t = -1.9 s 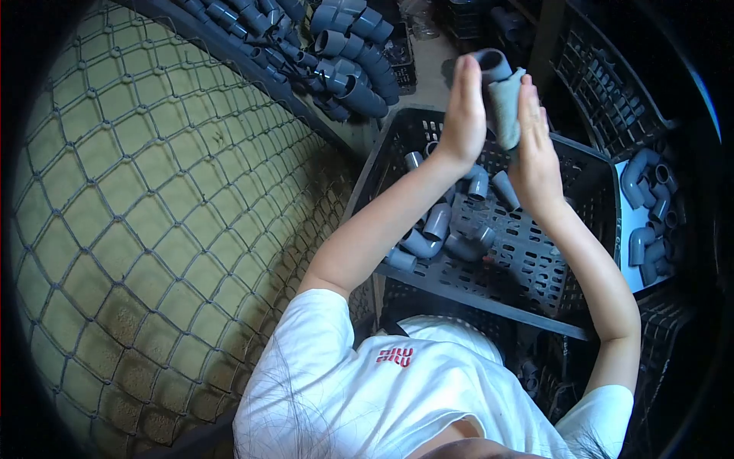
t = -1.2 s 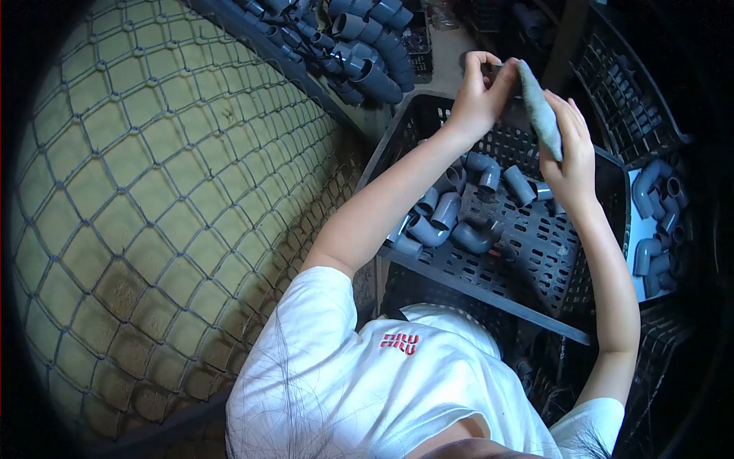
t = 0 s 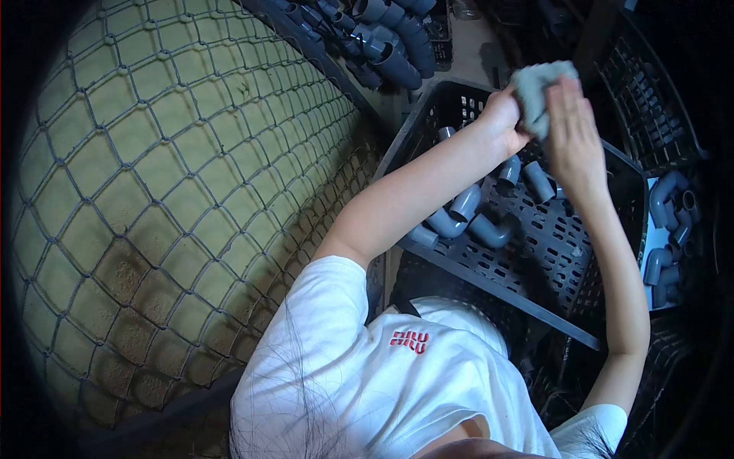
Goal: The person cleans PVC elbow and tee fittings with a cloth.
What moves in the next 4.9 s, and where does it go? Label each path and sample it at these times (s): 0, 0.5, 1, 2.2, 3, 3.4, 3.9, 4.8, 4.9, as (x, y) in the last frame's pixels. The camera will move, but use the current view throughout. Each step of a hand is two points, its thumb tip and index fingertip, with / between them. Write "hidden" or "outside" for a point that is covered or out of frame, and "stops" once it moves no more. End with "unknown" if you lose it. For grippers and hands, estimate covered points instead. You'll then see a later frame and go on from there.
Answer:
green-grey cloth: (534, 92) (589, 102) (598, 127) (576, 114) (601, 113) (594, 120) (575, 122) (598, 104) (589, 100)
grey PVC elbow fitting: (523, 112) (560, 91) (569, 98) (553, 104) (581, 98) (577, 94) (560, 95) (530, 60) (551, 85)
left hand: (519, 69)/(541, 77) (532, 69)/(547, 90) (554, 75)/(547, 91) (557, 85)/(540, 84) (569, 89)/(559, 89) (563, 115)/(565, 67) (540, 65)/(541, 103) (532, 51)/(525, 31) (556, 79)/(554, 59)
right hand: (557, 129)/(555, 83) (573, 136)/(576, 99) (618, 108)/(589, 99) (584, 117)/(579, 99) (599, 105)/(591, 97) (601, 104)/(588, 104) (576, 118)/(571, 107) (624, 106)/(600, 98) (615, 102)/(593, 89)

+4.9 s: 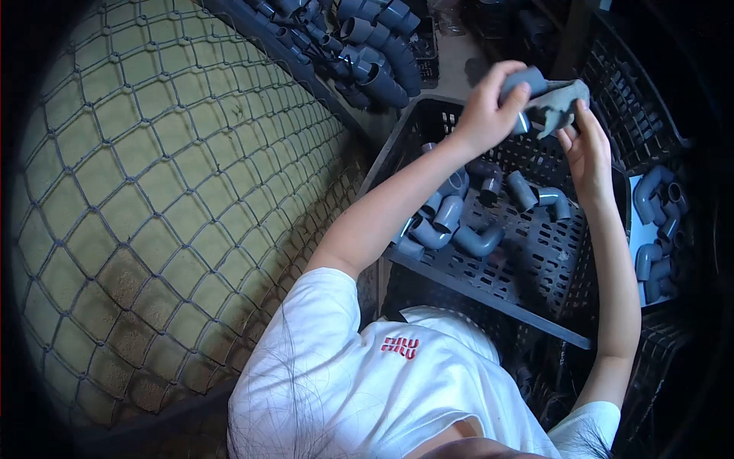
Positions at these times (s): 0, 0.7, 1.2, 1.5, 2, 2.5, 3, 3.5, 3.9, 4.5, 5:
green-grey cloth: (560, 104) (562, 125) (567, 123) (553, 124) (565, 127) (559, 132) (554, 136) (564, 139) (573, 140) (586, 130) (559, 128)
grey PVC elbow fitting: (521, 94) (535, 112) (538, 110) (524, 109) (548, 93) (692, 185) hidden hidden hidden hidden hidden
grey PVC elbow fitting: (490, 176) (490, 176) (490, 176) (490, 176) (490, 176) (490, 176) (490, 176) (490, 176) (490, 176) (493, 180) (512, 136)
left hand: (524, 88)/(523, 69) (549, 129)/(546, 85) (539, 138)/(546, 100) (526, 96)/(514, 89) (545, 104)/(539, 84) (688, 203)/(690, 186) (693, 202)/(695, 197) (691, 217)/(698, 208) (559, 155)/(559, 145) (495, 185)/(499, 165) (518, 142)/(523, 125)
right hand: (584, 103)/(564, 94) (570, 111)/(556, 113) (576, 109)/(563, 112) (559, 114)/(550, 115) (583, 114)/(561, 120) (527, 138)/(529, 121) (559, 139)/(552, 139) (541, 145)/(546, 120) (584, 120)/(562, 126) (575, 129)/(563, 134) (546, 142)/(543, 127)

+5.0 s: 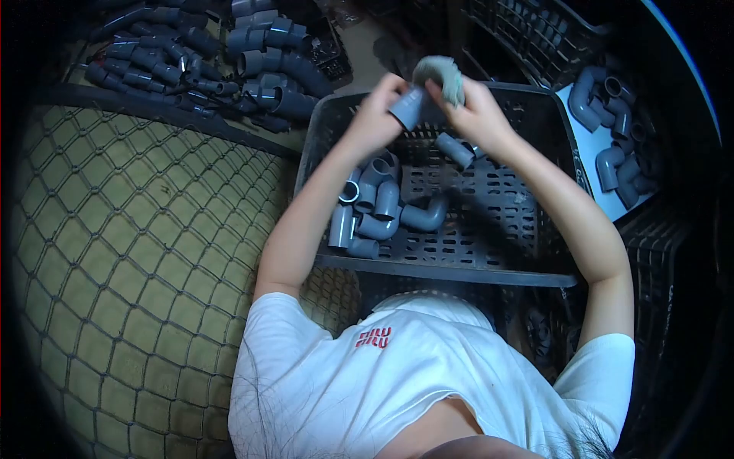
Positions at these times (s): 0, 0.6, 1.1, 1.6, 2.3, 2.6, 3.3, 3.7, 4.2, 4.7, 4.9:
green-grey cloth: (442, 78) (414, 95) (415, 94) (457, 67) (426, 66) (425, 78) (389, 88) (401, 88) (368, 116) (391, 92) (395, 107)
grey PVC elbow fitting: (407, 106) (400, 100) (402, 97) (416, 94) (399, 93) (403, 104) (371, 72) (379, 72) (397, 69) (417, 75) (415, 84)
left hand: (410, 110)/(409, 92) (414, 104)/(394, 86) (419, 108)/(401, 88) (411, 103)/(398, 81) (401, 98)/(382, 75) (401, 106)/(379, 83) (365, 78)/(363, 70) (381, 84)/(393, 68) (393, 95)/(378, 80) (390, 97)/(381, 88) (391, 102)/(388, 91)
right hand: (432, 99)/(426, 84) (423, 97)/(429, 57) (419, 103)/(433, 62) (475, 43)/(445, 54) (443, 97)/(416, 54) (443, 99)/(410, 48) (422, 100)/(385, 61) (429, 88)/(394, 49) (416, 118)/(376, 80) (422, 102)/(393, 65) (430, 109)/(393, 77)

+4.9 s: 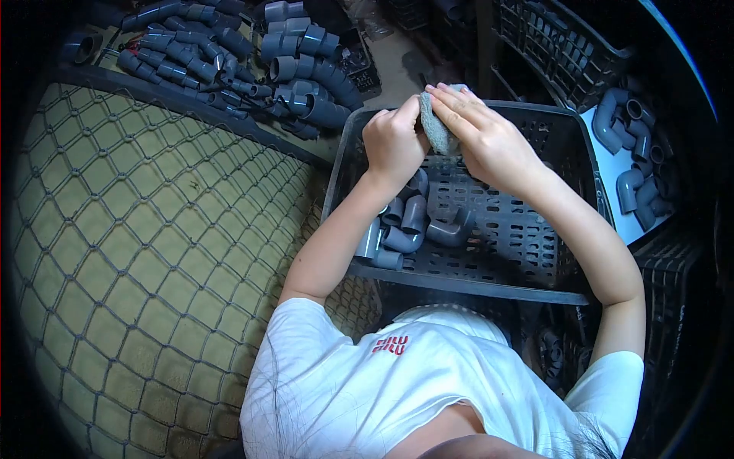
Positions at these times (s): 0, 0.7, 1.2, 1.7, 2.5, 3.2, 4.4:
green-grey cloth: (435, 123) (437, 122) (453, 111) (434, 126) (424, 127) (439, 140) (439, 102)
grey PVC elbow fitting: (451, 101) (440, 114) (433, 123) (442, 88) (438, 71) (467, 94) (427, 123)
left hand: (429, 117)/(428, 106) (434, 125)/(428, 117) (445, 114)/(442, 109) (431, 122)/(429, 116) (414, 108)/(418, 94) (420, 129)/(419, 123) (420, 123)/(406, 124)
right hand: (467, 127)/(435, 93) (469, 122)/(440, 84) (469, 130)/(450, 84) (465, 132)/(431, 100) (452, 135)/(417, 107) (458, 141)/(429, 107) (462, 118)/(427, 88)

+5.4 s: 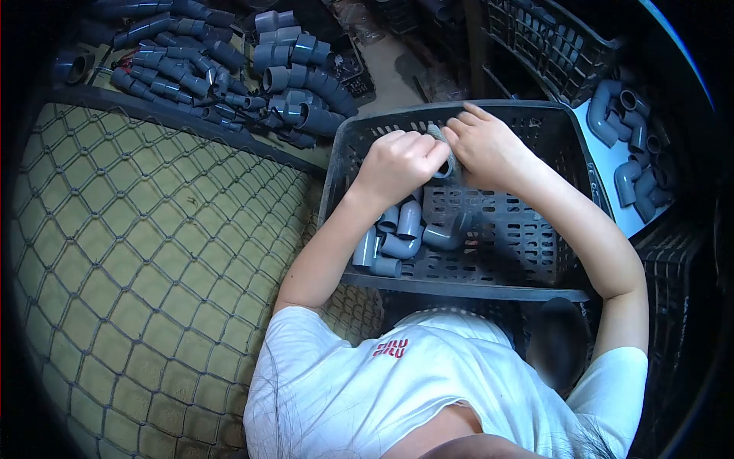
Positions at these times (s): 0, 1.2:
green-grey cloth: (439, 138) (473, 128)
grey PVC elbow fitting: (444, 162) (441, 128)
left hand: (431, 155)/(431, 155) (438, 140)/(444, 161)
right hand: (465, 156)/(451, 130) (459, 124)/(448, 90)

